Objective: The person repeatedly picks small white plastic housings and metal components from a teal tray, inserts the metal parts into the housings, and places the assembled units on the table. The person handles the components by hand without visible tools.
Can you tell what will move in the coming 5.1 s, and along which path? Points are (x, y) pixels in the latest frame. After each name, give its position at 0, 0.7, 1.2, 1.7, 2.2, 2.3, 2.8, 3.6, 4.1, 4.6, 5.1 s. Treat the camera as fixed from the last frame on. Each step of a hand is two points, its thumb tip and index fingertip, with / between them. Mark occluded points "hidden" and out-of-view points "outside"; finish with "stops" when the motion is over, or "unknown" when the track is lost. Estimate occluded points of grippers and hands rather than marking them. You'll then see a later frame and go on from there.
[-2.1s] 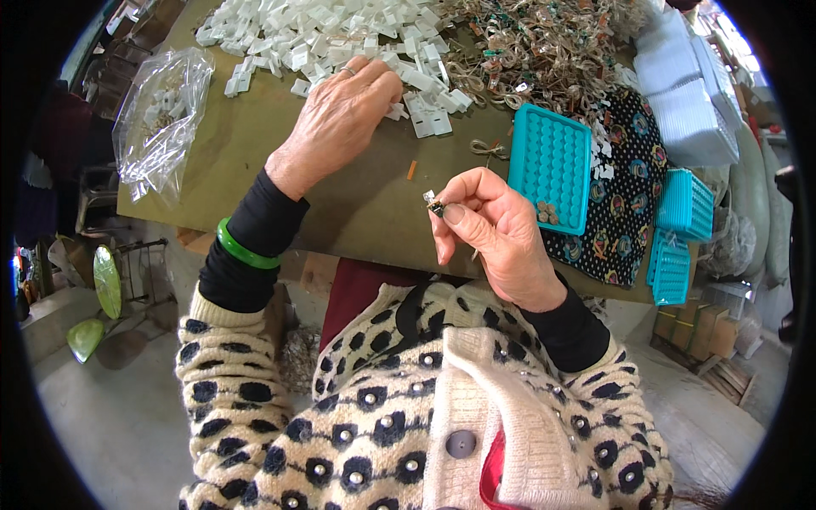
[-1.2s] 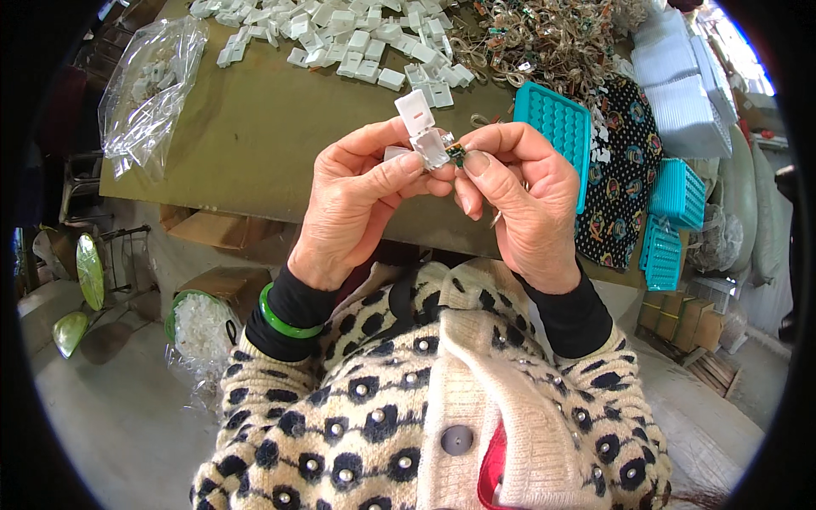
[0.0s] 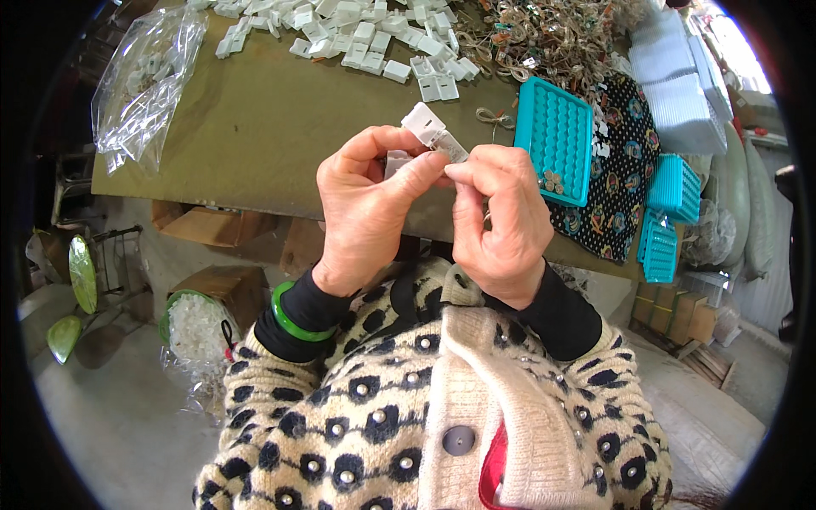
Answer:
white hinged plastic housing: (433, 135) (422, 134) (456, 154) (459, 169) (496, 172) (501, 167) (523, 174) (522, 187) (508, 170) (496, 152) (497, 158)
small circuit board with bundled wire: (442, 152) (430, 154) (455, 175) (455, 181) (490, 185) (493, 182) (511, 190) (513, 199) (502, 185) (490, 168) (488, 172)
silver button batteries: hidden hidden hidden (560, 189) (558, 191) (558, 192) (521, 187) (525, 203) (507, 192) (497, 177) (499, 184)
silver button battery: hidden hidden hidden (544, 186) (544, 186) (544, 186) (544, 186) (544, 186) (544, 186) (518, 168) (499, 171)
left hand: (434, 157)/(422, 137) (423, 152)/(414, 127) (445, 170)/(451, 154) (456, 189)/(457, 168) (485, 189)/(494, 166) (488, 189)/(496, 161) (512, 211)/(515, 175) (515, 209)/(511, 188) (488, 177)/(500, 162) (477, 168)/(488, 145) (477, 172)/(485, 155)
right hand: (464, 173)/(457, 165) (452, 176)/(450, 164) (552, 183)/(563, 171) (573, 177)/(577, 175) (562, 197)/(566, 191) (562, 197)/(567, 193) (526, 195)/(534, 187) (538, 206)/(544, 198) (543, 180)/(543, 166) (521, 170)/(530, 158) (501, 174)/(511, 167)

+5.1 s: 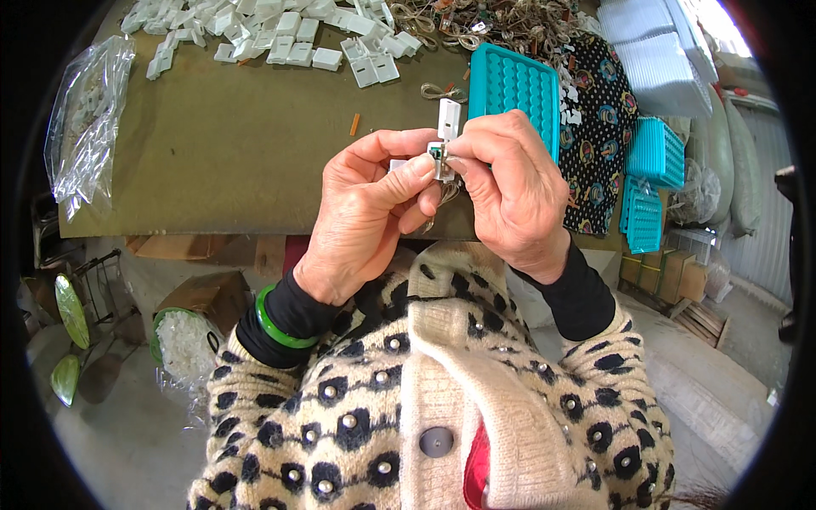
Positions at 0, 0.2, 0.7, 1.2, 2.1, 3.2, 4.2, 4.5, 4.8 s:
white hinged plastic housing: (446, 139) (454, 144) (454, 156) (456, 171) (433, 173) (425, 167) (436, 179) (429, 185) (426, 182)
small circuit board with bundled wire: (437, 157) (444, 163) (446, 175) (448, 174) hidden hidden hidden hidden hidden
silver button batteries: (450, 170) (450, 174) (452, 186) (459, 186) hidden hidden hidden hidden hidden
silver button battery: (447, 156) (449, 160) (453, 172) (457, 170) hidden hidden hidden hidden hidden
small white plastic tab: hidden hidden hidden hidden hidden hidden (453, 174) (428, 171) (440, 178)
left hand: (424, 159)/(433, 138) (432, 167)/(438, 141) (432, 173)/(437, 147) (437, 178)/(437, 155) (410, 181)/(415, 156) (402, 162)/(418, 141) (410, 169)/(430, 152) (413, 177)/(422, 167) (407, 169)/(423, 159)
right hand: (452, 157)/(460, 149) (457, 170)/(470, 147) (466, 160)/(454, 102) (473, 139)/(477, 136) (487, 197)/(483, 155) (565, 151)/(569, 147) (464, 172)/(462, 163) (451, 179)/(445, 175) (458, 176)/(461, 170)

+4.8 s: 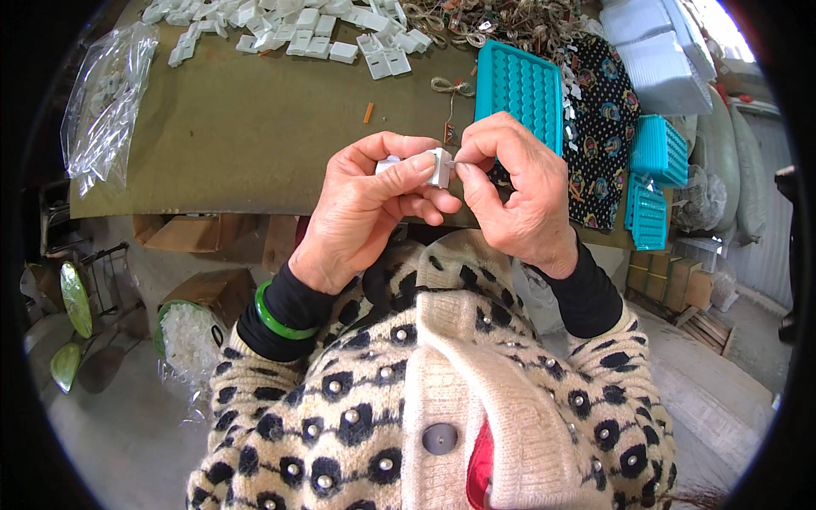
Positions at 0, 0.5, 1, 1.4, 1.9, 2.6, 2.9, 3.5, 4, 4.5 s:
white hinged plastic housing: (437, 168) (419, 154) (362, 155) (333, 166) (339, 163) (372, 180) (306, 79) (299, 92) (327, 128) (327, 140)
white hinged plastic housing: hidden hidden hidden hidden hidden hidden hidden (353, 73) (385, 95) (379, 104)
small circuit board with bundled wire: (449, 131) (449, 131) (418, 117) (394, 137) (400, 141) (418, 152) (414, 155) (431, 102) (389, 138) (401, 117)
small white plastic tab: (451, 164) (422, 148) hidden hidden hidden hidden hidden hidden hidden hidden
left hand: (420, 155)/(435, 147) (390, 136)/(421, 121) (366, 141)/(378, 123) (387, 149)/(381, 116) (390, 141)/(391, 138) (399, 143)/(405, 152) (345, 63)/(347, 48) (358, 89)/(352, 65) (368, 118)/(371, 93) (363, 132)/(376, 97)
right hand: (468, 164)/(471, 156) (471, 129)/(468, 124) (439, 106)/(440, 101) (417, 131)/(411, 126) (432, 140)/(416, 133) (425, 158)/(424, 133) (427, 170)/(432, 158) (441, 114)/(441, 102) (404, 147)/(403, 139) (414, 134)/(417, 116)

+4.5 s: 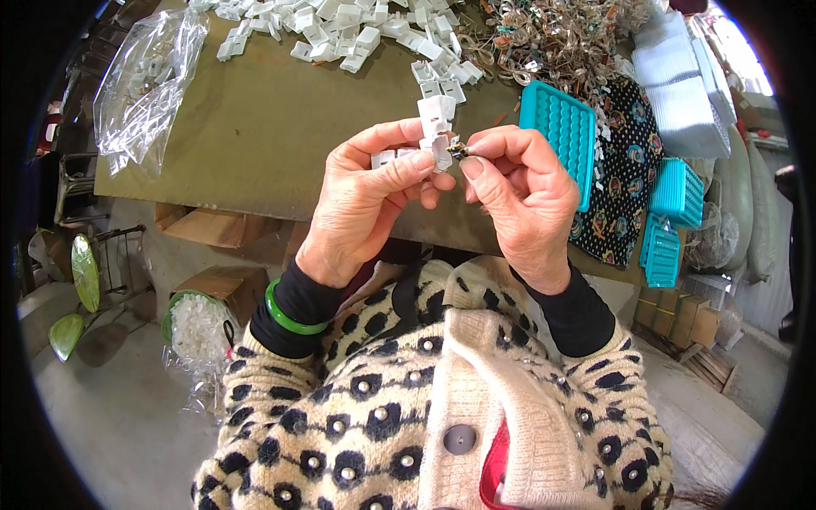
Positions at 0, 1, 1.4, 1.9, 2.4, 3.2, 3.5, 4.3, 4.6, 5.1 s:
white hinged plastic housing: (384, 159) (412, 171) (434, 193) (396, 176) (404, 190) (439, 205) (453, 199) (445, 187) (448, 192) (441, 192)
white hinged plastic housing: (436, 133) (463, 141) (456, 147) (435, 142) (457, 155) (487, 194) (500, 191) (502, 167) stops
small circuit board with bundled wire: (458, 149) (471, 162) (466, 164) (445, 160) (461, 172) (481, 203) (495, 200) (495, 181) stops
silver button batteries: hidden hidden hidden hidden hidden (559, 182) (569, 179) (532, 187) (507, 189) (503, 189)
left hand: (420, 157)/(431, 124) (466, 171)/(451, 151) (457, 165)/(452, 156) (435, 155)/(433, 137) (458, 184)/(452, 166) (484, 210)/(485, 190) (496, 206)/(496, 189) (499, 196)/(496, 164) (500, 201)/(499, 171) (493, 197)/(492, 169)
right hand: (467, 165)/(471, 149) (496, 185)/(494, 178) (489, 178)/(492, 175) (469, 174)/(468, 168) (469, 180)/(458, 155) (560, 185)/(567, 181) (572, 182)/(567, 173) (538, 193)/(544, 186) (519, 193)/(521, 183) (513, 192)/(513, 184)

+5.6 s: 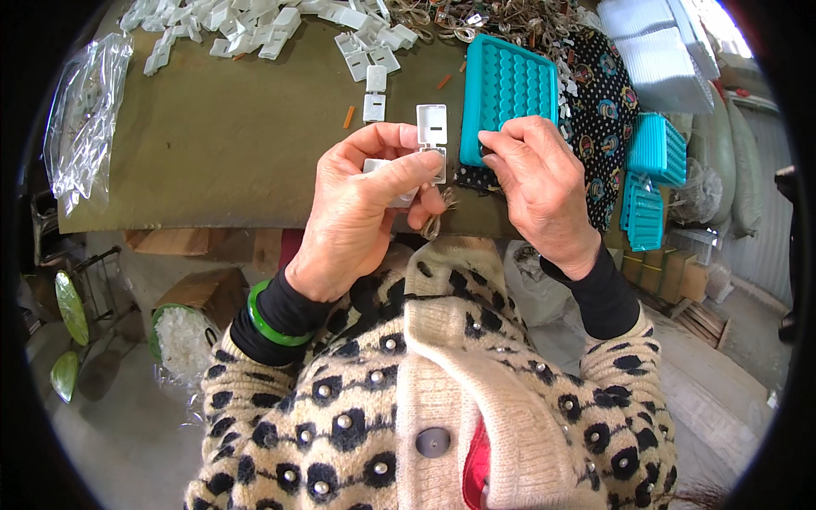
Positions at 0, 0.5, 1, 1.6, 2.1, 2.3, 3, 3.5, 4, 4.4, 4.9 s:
white hinged plastic housing: (384, 176) (393, 175) (387, 175) (365, 186) (364, 181) (363, 186) (377, 187) (402, 202) (369, 186) (384, 185) (403, 193)
white hinged plastic housing: (432, 143) (453, 126) (447, 130) (448, 150) (441, 156) (441, 168) (448, 169) (445, 183) (412, 156) (426, 160) (449, 177)
small circuit board with bundled wire: (432, 156) (449, 143) (441, 149) (439, 172) (430, 164) (431, 172) (440, 168) hidden hidden hidden hidden
silver button batteries: (452, 158) (457, 154) hidden hidden (439, 175) (443, 182) (452, 179) hidden hidden hidden hidden
silver button battery: hidden (481, 141) (453, 147) (446, 153) (440, 158) (443, 166) (450, 165) hidden hidden hidden hidden
small white plastic tab: hidden hidden hidden hidden hidden hidden hidden hidden hidden (554, 145) (573, 161)
left hand: (429, 155)/(424, 146) (433, 150)/(439, 124) (427, 157)/(432, 130) (428, 179)/(430, 149) (412, 169)/(417, 147) (417, 180)/(418, 154) (433, 182)/(423, 161) (423, 171)/(422, 173) (398, 169)/(394, 134) (416, 162)/(429, 130) (437, 172)/(451, 144)
right hand: (495, 159)/(494, 139) (487, 144)/(494, 134) (460, 153)/(469, 140) (453, 161)/(451, 118) (458, 131)/(458, 107) (456, 140)/(462, 130) (466, 145)/(462, 135) (424, 192)/(434, 152) (550, 169)/(549, 145) (560, 147)/(566, 142) (579, 165)/(579, 157)

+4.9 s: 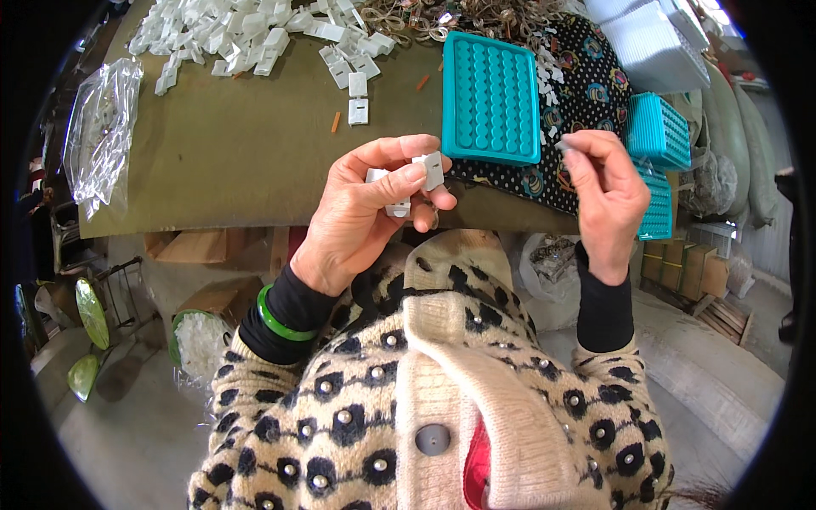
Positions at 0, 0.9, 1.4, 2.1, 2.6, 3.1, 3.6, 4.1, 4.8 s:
white hinged plastic housing: (385, 189) (374, 195) (375, 192) (372, 191) (223, 154) hidden hidden hidden hidden
white hinged plastic housing: (428, 171) (415, 173) (411, 171) (406, 169) (254, 122) hidden hidden hidden hidden
white hinged plastic housing: (358, 98) (358, 98) (358, 98) (358, 98) (358, 98) (358, 98) (358, 111) (356, 97) (348, 125)
small white plastic tab: (561, 147) (421, 165) (421, 163) (417, 164) hidden hidden hidden hidden hidden
left hand: (414, 167)/(429, 139) (400, 162)/(419, 149) (396, 154)/(413, 151) (392, 154)/(409, 153) (263, 125)/(246, 116) (163, 78)/(161, 64) (338, 123)/(363, 106) (345, 127)/(349, 98) (357, 137)/(342, 112)
right hand: (568, 151)/(567, 142) (442, 164)/(428, 156) (434, 167)/(428, 159) (436, 168)/(431, 162) (457, 182)/(458, 181) (482, 191)/(486, 188) (470, 200)/(473, 195) (400, 21)/(401, 20) outside

